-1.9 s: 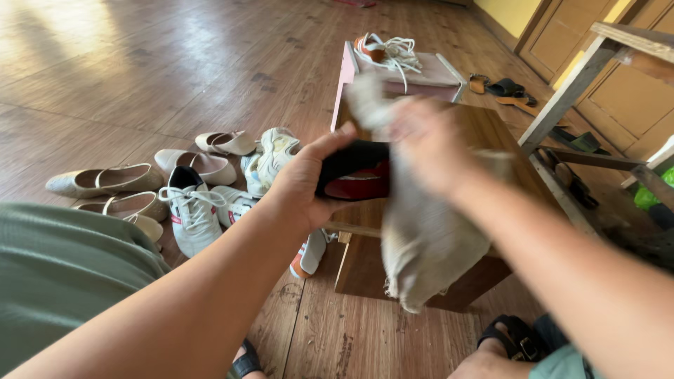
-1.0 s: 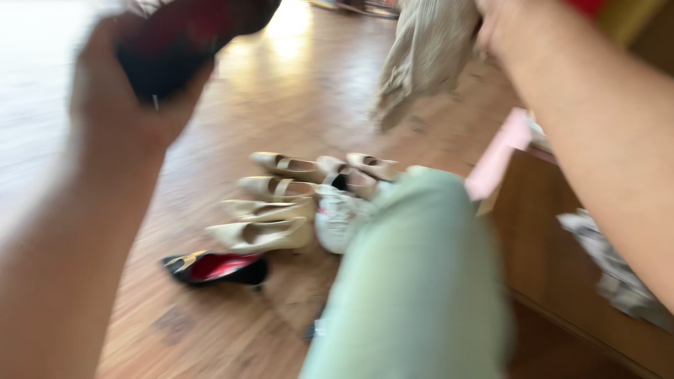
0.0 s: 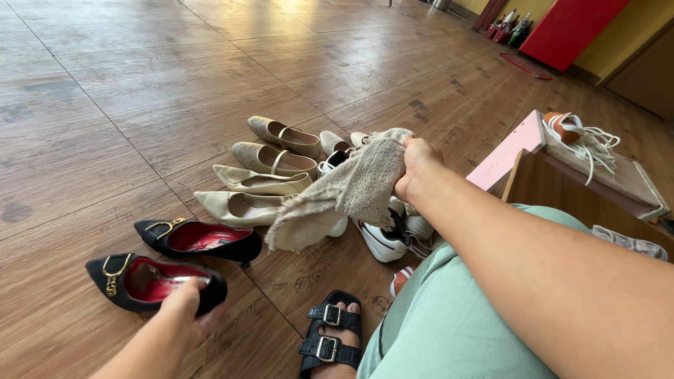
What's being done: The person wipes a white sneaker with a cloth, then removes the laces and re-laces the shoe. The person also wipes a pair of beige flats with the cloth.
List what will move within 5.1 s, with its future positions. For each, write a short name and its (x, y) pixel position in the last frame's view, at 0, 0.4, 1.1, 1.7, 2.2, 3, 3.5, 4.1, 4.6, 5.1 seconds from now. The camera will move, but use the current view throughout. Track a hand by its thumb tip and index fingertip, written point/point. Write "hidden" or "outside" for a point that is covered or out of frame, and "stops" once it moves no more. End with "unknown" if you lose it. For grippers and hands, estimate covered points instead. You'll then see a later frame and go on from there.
beige cloth: (348, 189) (366, 182) (647, 179) outside outside outside (626, 360) outside (562, 257) (536, 233)
grey-lilac rag: (630, 243) (630, 243) (630, 243) outside (615, 224) (592, 154) (626, 202) (653, 276) outside outside
white sneaker with red stripe: (334, 168) (334, 168) (334, 168) (334, 168) (334, 168) (334, 168) (334, 168) (334, 168) (319, 205) (270, 183)
left hand: (204, 281)/(203, 288) (235, 194)/(209, 213) outside/(617, 117) outside (602, 205)/(596, 188) (582, 125)/(558, 119) (629, 184)/(607, 169) (632, 292)/(634, 255) (374, 206)/(352, 196) (316, 179)/(304, 154)
right hand: (407, 136)/(391, 137) (426, 130)/(401, 126) outside outside (673, 339)/outside (644, 335)/(655, 329) (635, 366)/(627, 321) outside (540, 248)/(566, 242) (522, 229)/(548, 219)

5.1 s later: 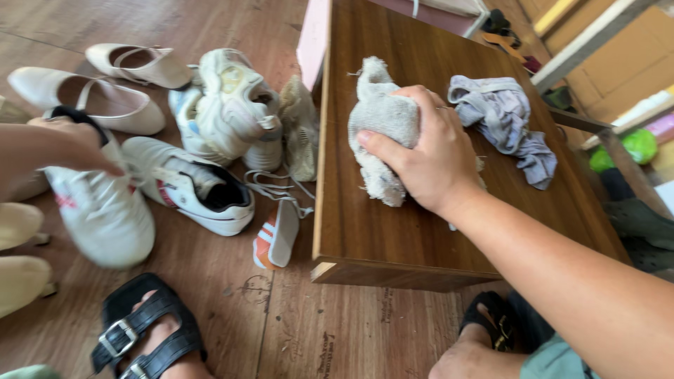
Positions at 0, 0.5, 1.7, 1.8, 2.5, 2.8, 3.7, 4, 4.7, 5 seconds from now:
beige cloth: (384, 132) (420, 150) outside outside (608, 239) outside outside (608, 213) outside (550, 249)
white sneaker with red stripe: (100, 195) (143, 129) (631, 289) (582, 289) (490, 262) (511, 241) (626, 296) (592, 281) (509, 162) (516, 25)
white shoelace: hidden hidden (661, 350) (665, 338) (565, 194) (562, 205) outside outside hidden hidden
left hand: (125, 175)/(84, 148) (174, 95)/(133, 75) (527, 242)/(482, 231) (529, 239)/(490, 229) (494, 169)/(451, 173) (482, 154)/(457, 167) (488, 225)/(445, 183) (525, 166)/(448, 154) (422, 23)/(368, 63) outside
right hand: (364, 138)/(393, 101) (408, 153)/(426, 119) outside (669, 170)/outside (636, 225)/(664, 181) (663, 251)/outside outside (620, 164)/(643, 143) outside (533, 245)/(537, 210)

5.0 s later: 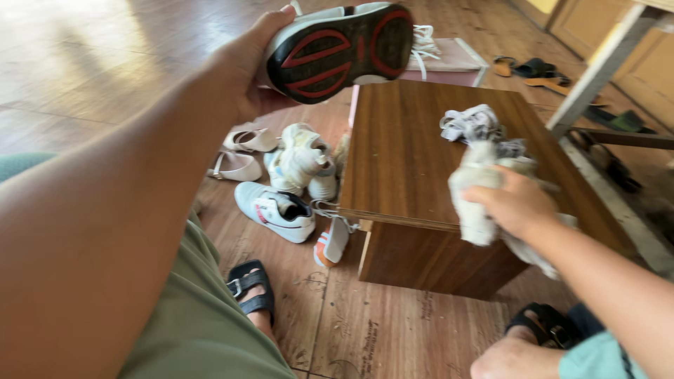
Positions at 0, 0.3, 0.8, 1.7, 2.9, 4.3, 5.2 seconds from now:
beige cloth: (490, 200) (422, 183) (403, 98) (427, 208) (462, 179) (511, 157) (488, 191)
white sneaker with red stripe: (339, 53) (343, 67) (338, 104) (350, 76) (399, 170) (393, 163) (399, 175)
white shoelace: hidden hidden hidden (339, 25) (420, 137) (406, 123) (413, 102)
left hand: (290, 9)/(304, 47) (281, 34)/(304, 72) (278, 74)/(297, 103) (345, 60)/(316, 54) (388, 208)/(362, 148) (387, 119)/(385, 109) (407, 118)/(385, 100)
right hand: (471, 194)/(481, 177) (429, 152)/(426, 147) (405, 138)/(399, 104) (475, 189)/(461, 155) (444, 145)/(455, 132) (523, 111)/(550, 63) (419, 106)/(421, 103)

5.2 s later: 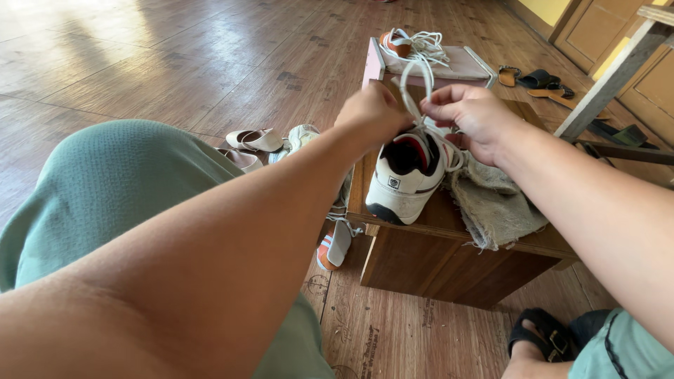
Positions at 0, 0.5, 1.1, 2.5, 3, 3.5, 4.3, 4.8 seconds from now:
white shoelace: (419, 105) (397, 113) (433, 121) (416, 112) (434, 85) (423, 117) (418, 118) (426, 141)
left hand: (413, 120)/(391, 102) (400, 101)/(395, 94) (425, 141)/(393, 108) (417, 101)/(410, 93) (416, 122)/(412, 112) (411, 130)/(410, 123) (321, 49)/(314, 55) (407, 123)/(413, 120)
right hand: (425, 109)/(427, 106) (406, 123)/(409, 117) (427, 104)/(425, 108) (417, 134)/(428, 132) (473, 19)/(459, 33) (419, 135)/(419, 128) (469, 112)/(460, 112) (488, 108)/(489, 129)

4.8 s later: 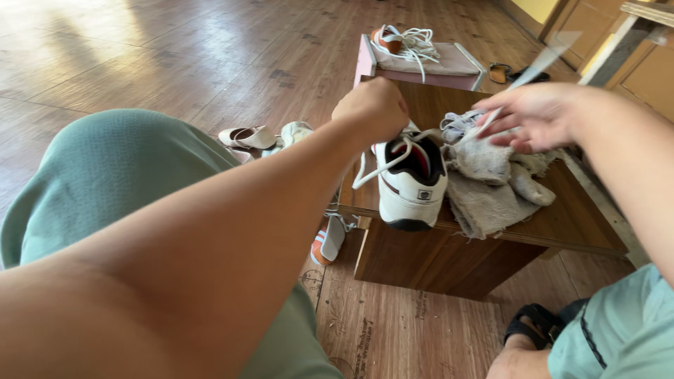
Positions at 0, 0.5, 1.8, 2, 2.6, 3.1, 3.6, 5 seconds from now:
white sneaker with red stripe: (409, 179) (406, 186) (381, 165) (385, 164) (383, 169) (409, 160) (418, 159) (416, 161)
white shoelace: (416, 137) (397, 156) (407, 127) (411, 125) (408, 144) (422, 122) (423, 137) (419, 142)
left hand: (397, 119)/(403, 117) (413, 127)/(405, 136) (362, 127)/(375, 119) (374, 116)/(385, 120) (413, 114)/(371, 118) (399, 125)/(370, 132) (400, 127)/(380, 136) (392, 113)/(379, 122)
right hand: (476, 103)/(478, 124) (414, 180)/(438, 117) (410, 151)/(427, 131) (414, 105)/(415, 110) (404, 105)/(423, 124) (463, 91)/(454, 89) (413, 105)/(416, 105) (415, 133)/(414, 125)

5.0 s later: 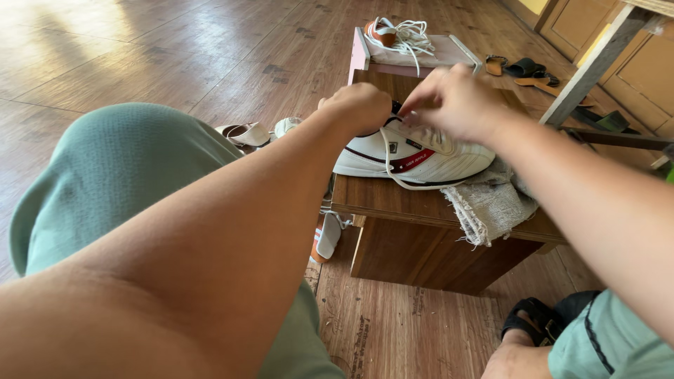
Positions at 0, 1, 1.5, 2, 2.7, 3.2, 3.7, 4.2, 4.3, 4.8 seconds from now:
white shoelace: (416, 133) (403, 142) (431, 139) (438, 133) (424, 123) (429, 128) (422, 124) (437, 131) (437, 129) (425, 124)
left hand: (388, 104)/(376, 113) (397, 144)/(393, 117) (393, 143)/(392, 117) (395, 143)/(393, 118) (396, 141)/(392, 115) (397, 143)/(393, 117) (395, 144)/(392, 117) (396, 143)/(393, 118) (395, 143)/(395, 117) (389, 141)/(399, 112)
right hand: (411, 123)/(411, 115) (409, 135)/(416, 130) (406, 135)/(415, 114) (438, 111)/(447, 104) (418, 128)/(417, 124) (408, 123)/(416, 114) (409, 136)/(413, 125) (446, 118)/(448, 122) (451, 117)/(451, 121) (413, 91)/(408, 96)

